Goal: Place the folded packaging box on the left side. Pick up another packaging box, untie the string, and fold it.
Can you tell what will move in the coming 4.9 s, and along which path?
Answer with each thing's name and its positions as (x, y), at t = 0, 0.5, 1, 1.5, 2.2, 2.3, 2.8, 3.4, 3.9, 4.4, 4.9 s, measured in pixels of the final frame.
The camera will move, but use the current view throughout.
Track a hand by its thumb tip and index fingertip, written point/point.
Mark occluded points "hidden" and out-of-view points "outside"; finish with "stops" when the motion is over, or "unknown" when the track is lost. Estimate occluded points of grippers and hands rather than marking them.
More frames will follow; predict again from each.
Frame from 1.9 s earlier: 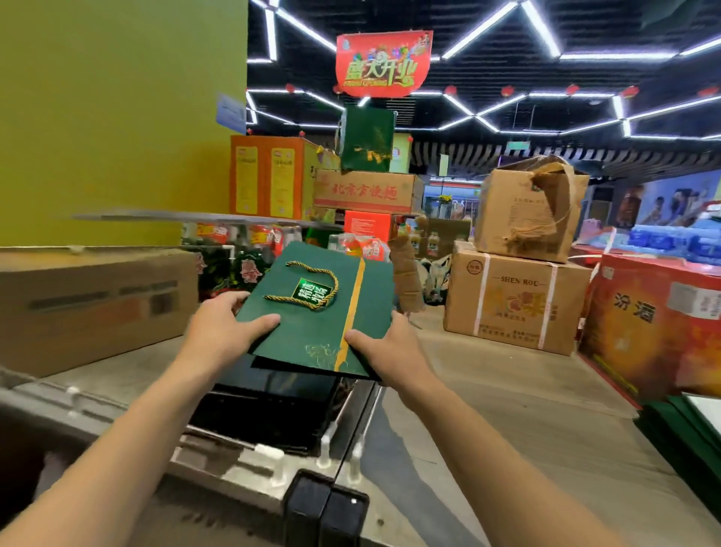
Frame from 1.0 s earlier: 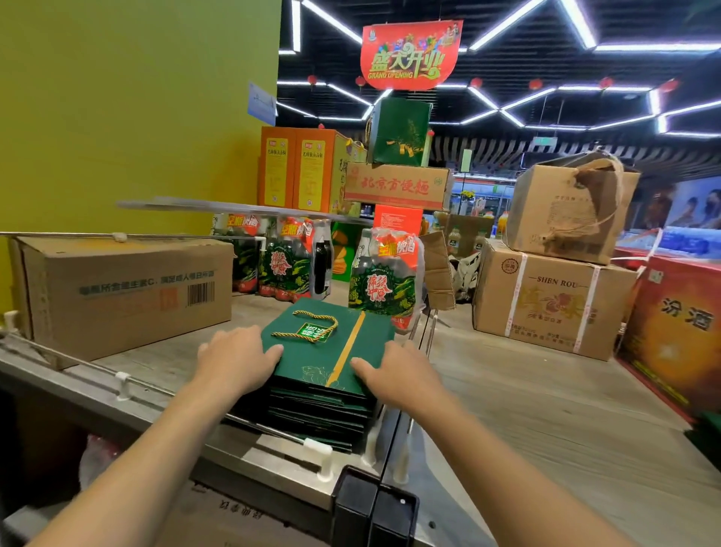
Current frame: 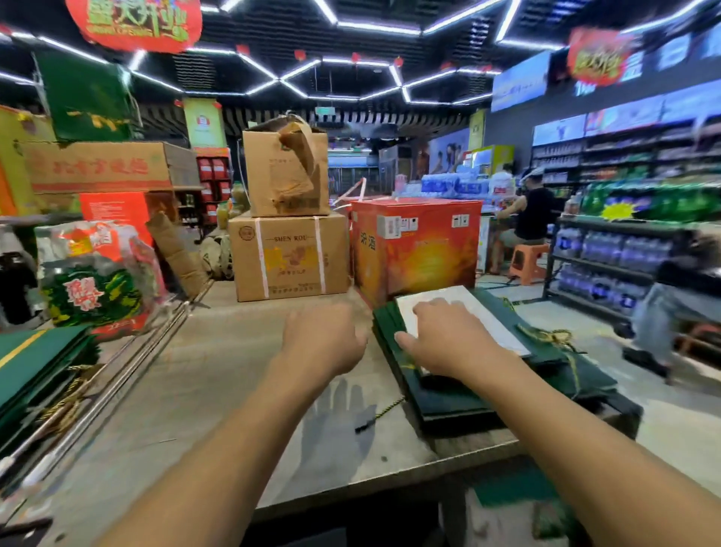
green gift bag with gold rope handles: (473, 325) (457, 330) (460, 288) (417, 217) (285, 250) (268, 280) (232, 388) (236, 405) (229, 413) stops
left hand: (365, 329)/(348, 320) (446, 348)/(423, 364) (443, 342)/(417, 318) (399, 267)/(376, 252) (236, 285)/(217, 274) (215, 308)/(200, 291) (171, 395)/(130, 393) (270, 357)/(260, 340) (253, 370)/(255, 365) (243, 350)/(245, 350) (237, 343)/(242, 349)
right hand: (397, 330)/(419, 319) (507, 342)/(535, 343) (508, 322)/(537, 315) (471, 256)/(503, 228) (308, 273)/(341, 251) (289, 294)/(312, 279) (297, 381)/(296, 382) (255, 361)/(257, 359) (286, 358)/(285, 357) (285, 357)/(283, 355) (284, 351)/(282, 349)

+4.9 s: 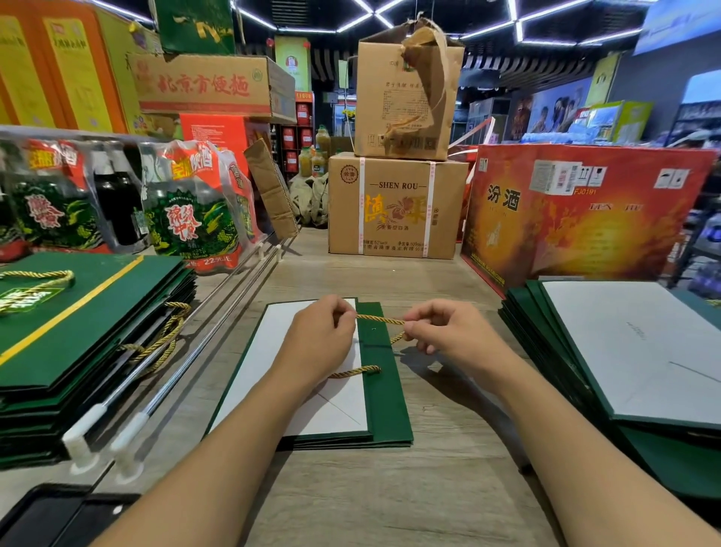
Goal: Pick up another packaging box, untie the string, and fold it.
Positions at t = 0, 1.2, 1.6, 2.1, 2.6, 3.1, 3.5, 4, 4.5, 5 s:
green gift bag with gold rope handles: (318, 372) (319, 371) (314, 380) (320, 365) (311, 368) (309, 378) (314, 378) (352, 363) (356, 353) (386, 332)
left hand: (348, 307)/(354, 316) (346, 323)/(349, 329) (350, 320)/(354, 325) (373, 295)/(374, 299) (369, 294)/(373, 298) (369, 307)/(375, 305) (357, 298)/(364, 297) (342, 288)/(336, 297) (343, 292)/(343, 296) (433, 408)/(454, 310)
right hand: (406, 328)/(403, 324) (380, 307)/(383, 331) (385, 326)/(387, 334) (384, 310)/(383, 318) (380, 308)/(368, 303) (387, 311)/(372, 314) (369, 318)/(365, 328) (400, 303)/(401, 325) (405, 292)/(400, 305) (445, 297)/(439, 293)

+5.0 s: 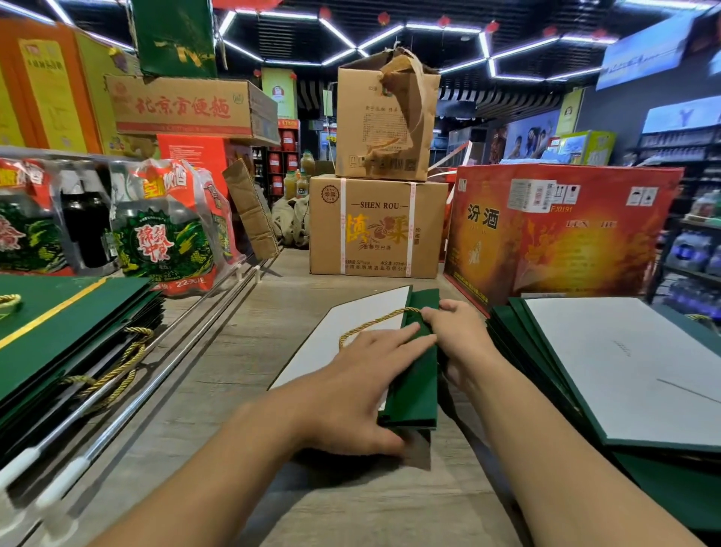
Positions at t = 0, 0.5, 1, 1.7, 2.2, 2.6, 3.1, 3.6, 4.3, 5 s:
green gift bag with gold rope handles: (366, 355) (360, 280) (378, 313) (360, 378) (360, 380) (360, 380) (355, 383) (356, 379) (367, 374) (371, 372)
left hand: (416, 438)/(436, 330) (334, 257)/(355, 261) (319, 268)/(333, 272) (312, 365)/(288, 368) (368, 353)/(372, 351) (356, 337)/(357, 367) (343, 316)/(359, 336) (300, 365)/(276, 366) (323, 346)/(318, 345) (316, 367)/(322, 348)
right hand: (427, 316)/(421, 312) (412, 285)/(411, 305) (410, 321)/(414, 331) (412, 340)/(417, 356) (383, 335)/(373, 323) (388, 332)/(382, 339) (356, 326)/(349, 322) (349, 327)/(345, 329) (330, 355)/(328, 359) (339, 349)/(337, 356)

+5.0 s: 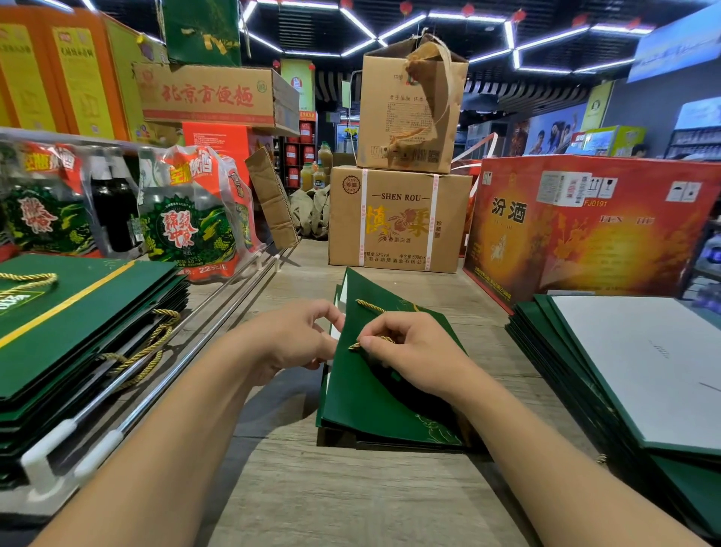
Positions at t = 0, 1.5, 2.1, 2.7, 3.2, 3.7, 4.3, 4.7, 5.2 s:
green gift bag with gold rope handles: (394, 363) (399, 375) (393, 375) (370, 378) (379, 378) (380, 338) (345, 307) (107, 245) outside
left hand: (339, 356)/(345, 337) (346, 346)/(334, 358) (336, 325)/(325, 345) (358, 350)/(335, 323) (355, 347)/(335, 320) (329, 308)/(284, 304) (305, 314)/(277, 293) (96, 262)/(45, 233) outside
right hand: (363, 338)/(360, 345) (412, 345)/(418, 362) (413, 321)/(414, 329) (385, 351)/(402, 330) (404, 335)/(422, 352) (414, 338)/(428, 326) (379, 336)/(402, 308) (208, 294)/(249, 255) outside/(60, 298)

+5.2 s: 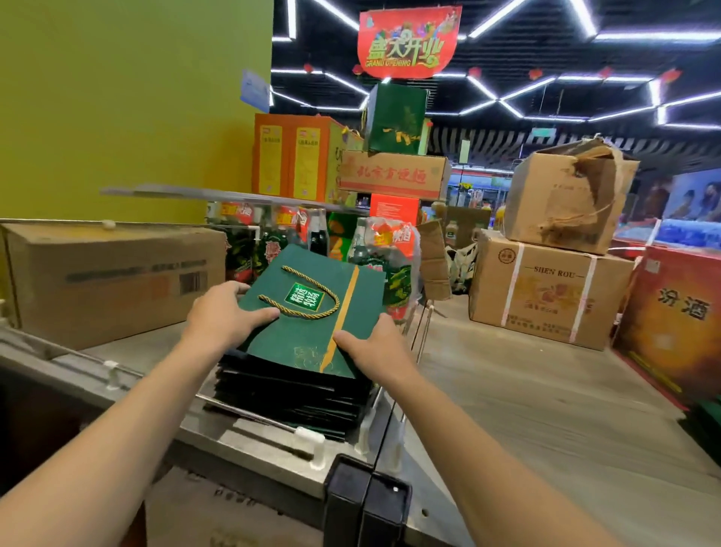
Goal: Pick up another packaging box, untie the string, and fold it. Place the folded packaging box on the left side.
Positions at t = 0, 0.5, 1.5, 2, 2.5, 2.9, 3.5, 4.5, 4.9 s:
green gift bag with gold rope handles: (313, 310) (313, 333) (289, 325) stops
green gift bag with gold rope handles: outside outside outside outside outside outside outside (490, 423) (492, 431)
left hand: (282, 307)/(249, 289) (277, 326)/(252, 332) (631, 411)/(588, 377) outside outside outside outside/(685, 340) (477, 412)/(426, 380) (582, 446)/(569, 404)
right hand: (334, 332)/(362, 329) (334, 348)/(370, 347) (715, 435)/outside outside outside outside outside (586, 431)/(589, 446) (572, 431)/(581, 425)

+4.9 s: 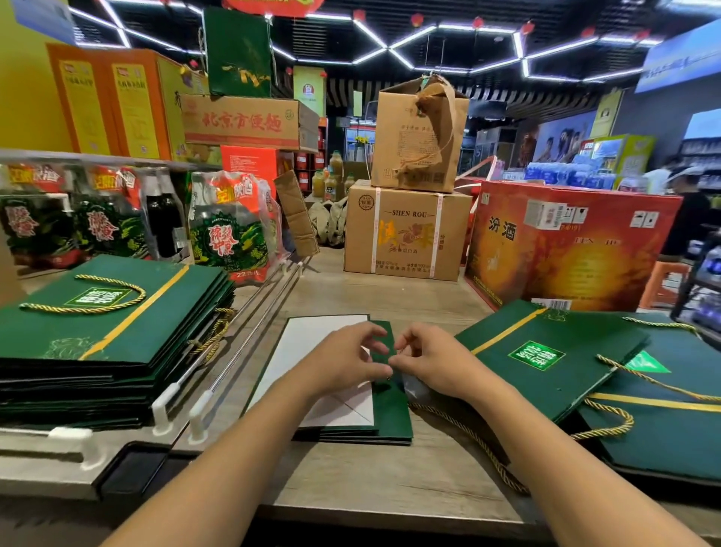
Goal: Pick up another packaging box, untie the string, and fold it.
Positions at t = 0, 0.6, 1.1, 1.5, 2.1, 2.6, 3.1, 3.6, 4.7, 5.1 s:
green gift bag with gold rope handles: (336, 374) (330, 377) (321, 379) (321, 378) (322, 381) (322, 383) (331, 383) stops
left hand: (394, 370)/(389, 334) (390, 346)/(390, 357) (390, 343)/(391, 346) (389, 335)/(381, 311) (359, 324)/(364, 330) (348, 337)/(355, 342) (367, 318)/(374, 316) (377, 320)/(376, 323) (374, 316)/(376, 319) (366, 307)/(367, 312)
right hand: (387, 359)/(393, 351) (398, 349)/(397, 348) (394, 341)/(394, 342) (390, 332)/(389, 336) (372, 322)/(373, 327) (394, 331)/(386, 336) (391, 331)/(389, 343) (393, 330)/(389, 334) (389, 318)/(370, 315) (381, 327)/(374, 326)

